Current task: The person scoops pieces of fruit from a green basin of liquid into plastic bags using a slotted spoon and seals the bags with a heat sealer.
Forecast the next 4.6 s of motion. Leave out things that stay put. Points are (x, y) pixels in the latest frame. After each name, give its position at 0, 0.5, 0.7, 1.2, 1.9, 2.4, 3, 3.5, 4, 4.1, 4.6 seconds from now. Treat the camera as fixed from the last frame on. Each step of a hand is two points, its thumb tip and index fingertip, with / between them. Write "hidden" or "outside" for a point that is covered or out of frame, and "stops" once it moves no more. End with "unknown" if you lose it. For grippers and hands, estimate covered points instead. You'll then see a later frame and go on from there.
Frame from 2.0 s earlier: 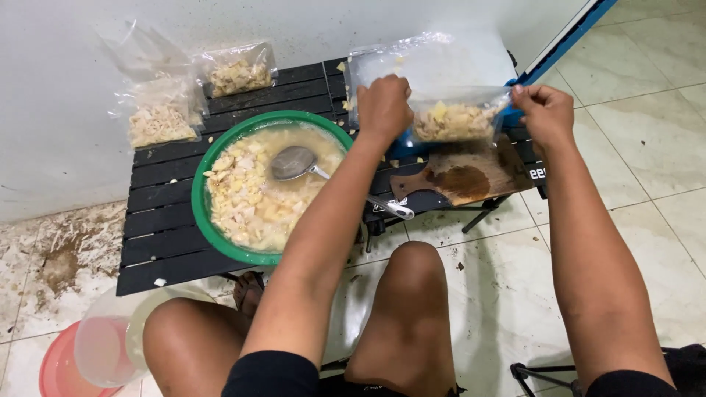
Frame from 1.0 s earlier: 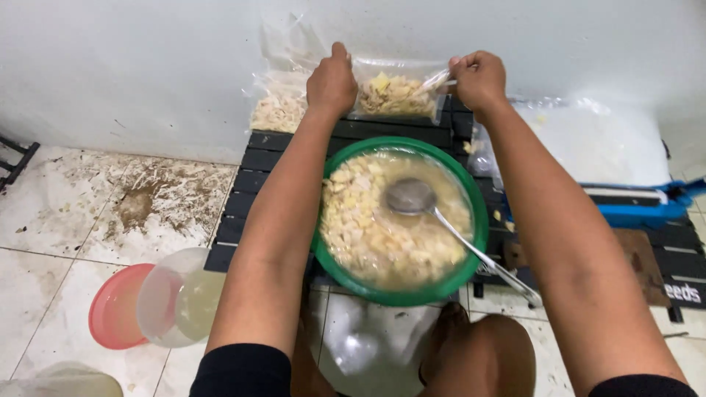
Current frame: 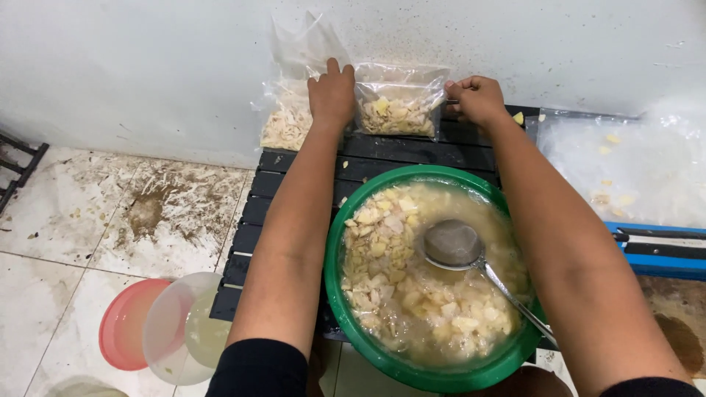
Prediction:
empty clear plastic bag: hidden hidden hidden hidden (614, 169) (638, 149) (247, 201) (218, 291) (270, 288) stops
left hand: (342, 97)/(345, 74) (379, 141)/(376, 140) (379, 150)/(377, 148) (375, 151)/(374, 138) (335, 200)/(339, 179) (270, 257)/(273, 232) (191, 326)/(190, 293) (216, 317)/(207, 289) (258, 299)/(266, 292) (259, 298)/(268, 293) (215, 299)/(226, 293)
right hand: (445, 82)/(452, 93) (438, 121)/(439, 119) (408, 148)/(408, 146) (427, 139)/(427, 136) (555, 168)/(566, 176) (643, 99)/(641, 103) (319, 234)/(318, 227) (260, 303)/(257, 286) (271, 303)/(270, 295) (279, 300)/(277, 294) (326, 285)/(331, 291)

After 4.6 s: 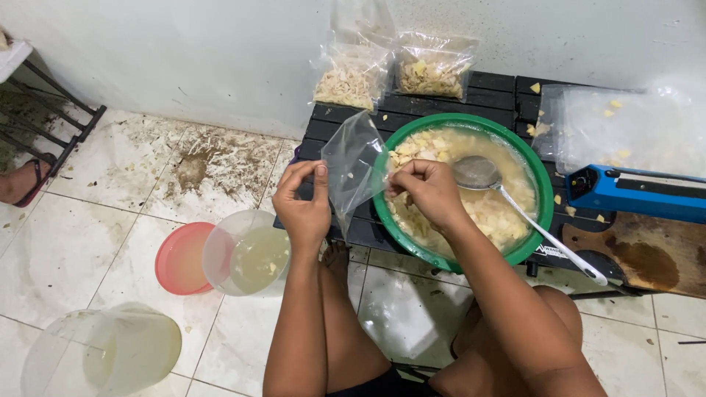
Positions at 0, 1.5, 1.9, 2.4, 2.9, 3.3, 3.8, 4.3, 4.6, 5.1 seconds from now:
empty clear plastic bag: (354, 168) (361, 165) (362, 169) (355, 168) (357, 173) (358, 174) (372, 168) stops
left hand: (318, 165)/(325, 163) (326, 160)/(334, 155) (353, 180)/(350, 171) (319, 172)/(313, 164) (333, 168)/(331, 152) (357, 207)/(314, 165) (349, 235)/(348, 232) (358, 150)/(379, 139) (366, 152)/(376, 156) (361, 147)/(373, 147)
right hand: (389, 175)/(392, 181) (364, 168)/(367, 162) (377, 159)/(377, 157) (389, 160)/(390, 154) (392, 179)/(415, 145) (382, 169)/(384, 169) (389, 187)/(391, 190) (390, 190)/(393, 192) (400, 192)/(402, 190) (522, 231)/(545, 202)

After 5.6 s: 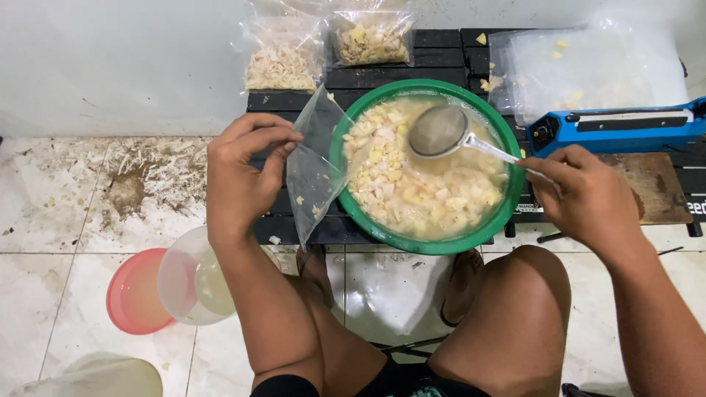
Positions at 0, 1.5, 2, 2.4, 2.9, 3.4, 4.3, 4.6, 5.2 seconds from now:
metal slotted spoon: (474, 142) (480, 137) (466, 170) (460, 168) (462, 168) (463, 164) (466, 159) (466, 159) (473, 169)
left hand: (286, 139)/(301, 138) (306, 136)/(319, 139) stops
right hand: (531, 180)/(520, 164) (534, 167)/(520, 152) (521, 187)/(512, 181) (511, 185)/(504, 180) (511, 185)/(500, 180) (507, 181)/(497, 177) (516, 177)/(509, 171) (519, 175)/(510, 171) (524, 185)/(515, 181)

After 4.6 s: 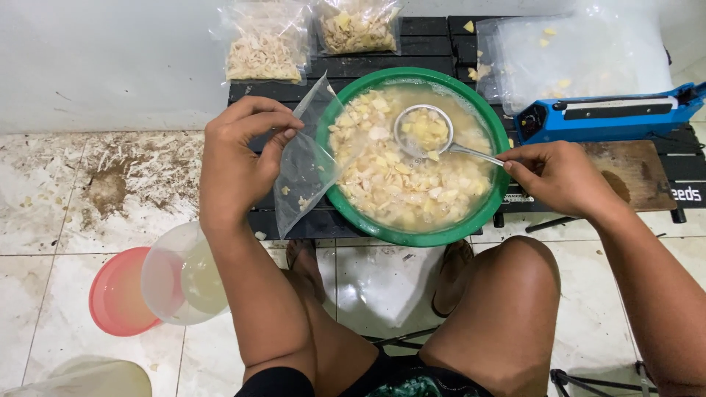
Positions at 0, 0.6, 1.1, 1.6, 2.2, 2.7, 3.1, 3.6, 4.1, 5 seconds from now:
metal slotted spoon: (457, 148) (464, 158) (460, 154) (457, 146) (454, 136) (453, 133) (474, 115) (482, 104) (471, 114) (464, 125)
right hand: (510, 164)/(501, 160) (515, 174)/(506, 170) (510, 170)/(501, 167) (508, 161)/(498, 161) (502, 151)/(494, 153) (502, 148)/(493, 149) (535, 137)/(523, 137) (548, 142)/(539, 126) (510, 165)/(506, 145) (505, 170)/(499, 153)

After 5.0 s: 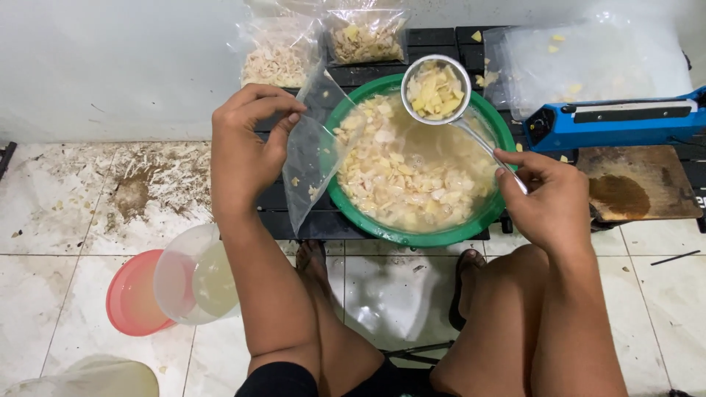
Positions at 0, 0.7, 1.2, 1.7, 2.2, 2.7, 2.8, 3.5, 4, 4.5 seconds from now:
metal slotted spoon: (462, 124) (478, 116) (473, 119) (463, 137) (474, 128) (474, 116) (463, 137) (466, 127) (467, 136) (468, 128)
left hand: (292, 112)/(307, 110) (297, 114)/(308, 113) (312, 112)/(325, 109) (310, 114)/(323, 112) (306, 109)/(319, 107) (300, 110)/(315, 107) stops
right hand: (504, 168)/(499, 151) (518, 169)/(512, 154) (521, 170)/(513, 152) (516, 176)/(507, 163) (519, 178)/(510, 162) (522, 165)/(516, 149) (515, 173)/(506, 158) (524, 170)/(515, 156) (522, 179)/(510, 164) (523, 179)/(509, 166)

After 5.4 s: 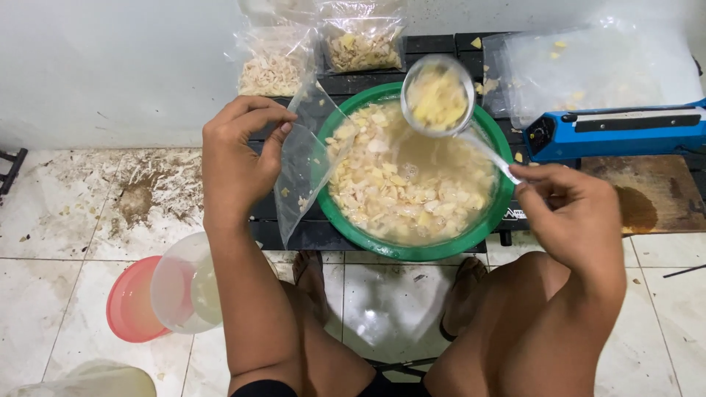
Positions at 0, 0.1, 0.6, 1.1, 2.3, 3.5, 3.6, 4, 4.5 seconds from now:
metal slotted spoon: (467, 136) (457, 156) (464, 138) (474, 119) (470, 119) (466, 125) (453, 149) stops
left hand: (281, 124)/(297, 120) (282, 123)/(298, 120) (284, 123)/(299, 121) (284, 123)/(300, 122) (269, 126)/(282, 121) stops
right hand: (527, 184)/(514, 165) (518, 195)/(502, 177) (521, 192)/(505, 174) (530, 184)/(516, 160) (528, 182)/(515, 163) (532, 184)/(516, 164) (520, 191)/(504, 172) (519, 190)/(505, 171) (514, 195)/(498, 177)

